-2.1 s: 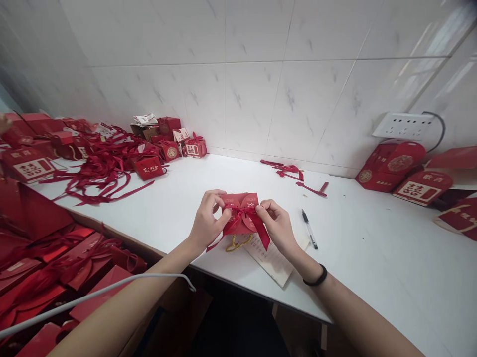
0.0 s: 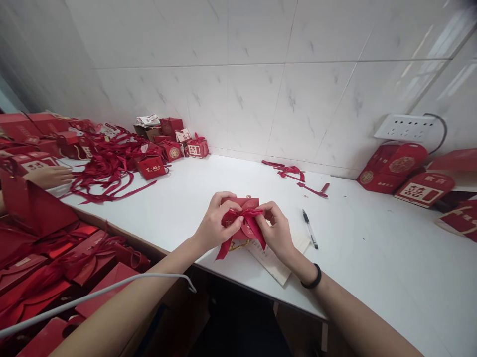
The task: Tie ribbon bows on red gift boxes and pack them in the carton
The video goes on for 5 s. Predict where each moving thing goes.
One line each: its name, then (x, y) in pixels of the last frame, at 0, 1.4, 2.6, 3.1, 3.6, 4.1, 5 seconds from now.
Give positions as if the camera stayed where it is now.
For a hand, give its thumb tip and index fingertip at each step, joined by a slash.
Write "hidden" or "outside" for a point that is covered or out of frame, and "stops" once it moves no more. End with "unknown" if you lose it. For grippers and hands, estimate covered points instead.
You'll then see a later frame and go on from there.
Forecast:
right hand: (256, 210)/(256, 212) (258, 213)/(262, 223) (261, 213)/(261, 209) (262, 216)/(263, 221) (255, 213)/(260, 218) (260, 213)/(268, 225) (255, 206)/(264, 221)

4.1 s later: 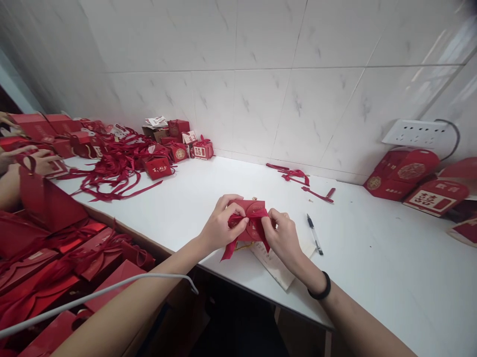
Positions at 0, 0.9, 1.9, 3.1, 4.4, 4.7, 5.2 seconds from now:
left hand: (244, 217)/(244, 218) (243, 215)/(244, 215) (226, 210)/(228, 217) (239, 214)/(242, 212) (243, 214)/(243, 214) (244, 217)/(243, 217) (234, 211)/(231, 209)
right hand: (265, 217)/(272, 228) (260, 209)/(268, 225) (261, 209)/(267, 224) (236, 240)/(230, 235) (265, 212)/(270, 227) (261, 207)/(265, 228) (261, 209)/(262, 220)

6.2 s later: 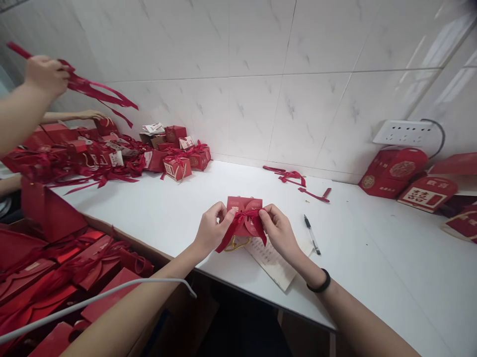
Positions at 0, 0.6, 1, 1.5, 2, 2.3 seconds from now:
left hand: (232, 210)/(224, 221) (231, 209)/(228, 216) (228, 208)/(226, 215) (239, 218)/(232, 201) (233, 212)/(231, 210) (232, 210)/(231, 211)
right hand: (261, 209)/(261, 220) (263, 208)/(265, 221) (262, 208)/(261, 219) (260, 209)/(262, 221) (245, 223)/(259, 230) (248, 220)/(259, 233)

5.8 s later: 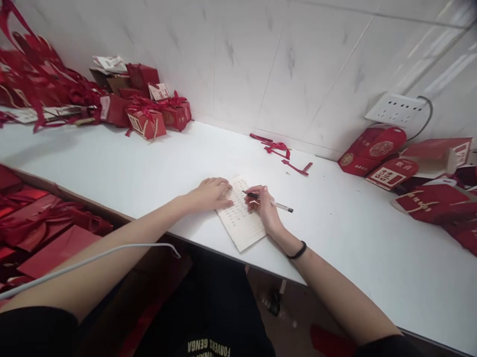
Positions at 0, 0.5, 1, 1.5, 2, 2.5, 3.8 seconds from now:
black and clear pen: (270, 202) (262, 209) stops
right hand: (261, 185)/(249, 193) (235, 205)/(247, 215) (234, 213)/(247, 221) (237, 212)/(249, 219) (238, 213)/(250, 221) (239, 213)/(251, 220) (236, 211)/(248, 220)

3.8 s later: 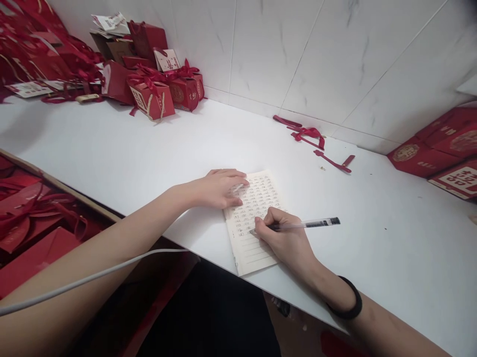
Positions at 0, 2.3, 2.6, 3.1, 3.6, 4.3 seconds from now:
black and clear pen: (297, 226) (308, 198) (307, 206) (296, 198) (298, 201) (304, 211)
red gift box with ribbon bow and cream label: (152, 98) (152, 101) (163, 112) (221, 164) (225, 177) (213, 184)
left hand: (242, 202)/(248, 185) (155, 109)/(133, 92) (170, 128)/(145, 105) (212, 190)/(198, 133) (210, 199)/(206, 143) (213, 199)/(210, 148)
right hand: (257, 218)/(273, 232) (274, 185)/(282, 200) (276, 184)/(277, 191) (299, 190)/(285, 180) (270, 177)/(265, 164) (244, 178)/(242, 190)

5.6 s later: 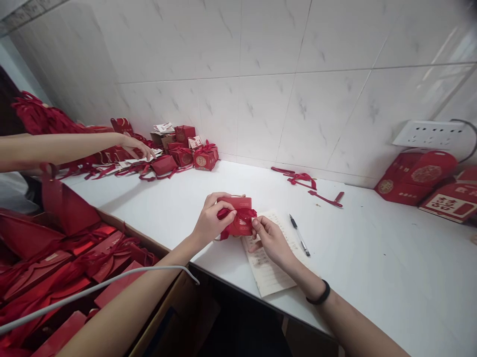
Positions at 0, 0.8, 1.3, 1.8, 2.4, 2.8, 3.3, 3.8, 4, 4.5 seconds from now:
right hand: (252, 218)/(252, 231) (248, 229)/(252, 242) (230, 241)/(230, 241) (226, 241)/(222, 248) (225, 244)/(222, 257) (227, 242)/(231, 260) (222, 248)/(229, 260) (218, 260)/(227, 271) (216, 267)/(225, 278) (270, 210)/(270, 219)

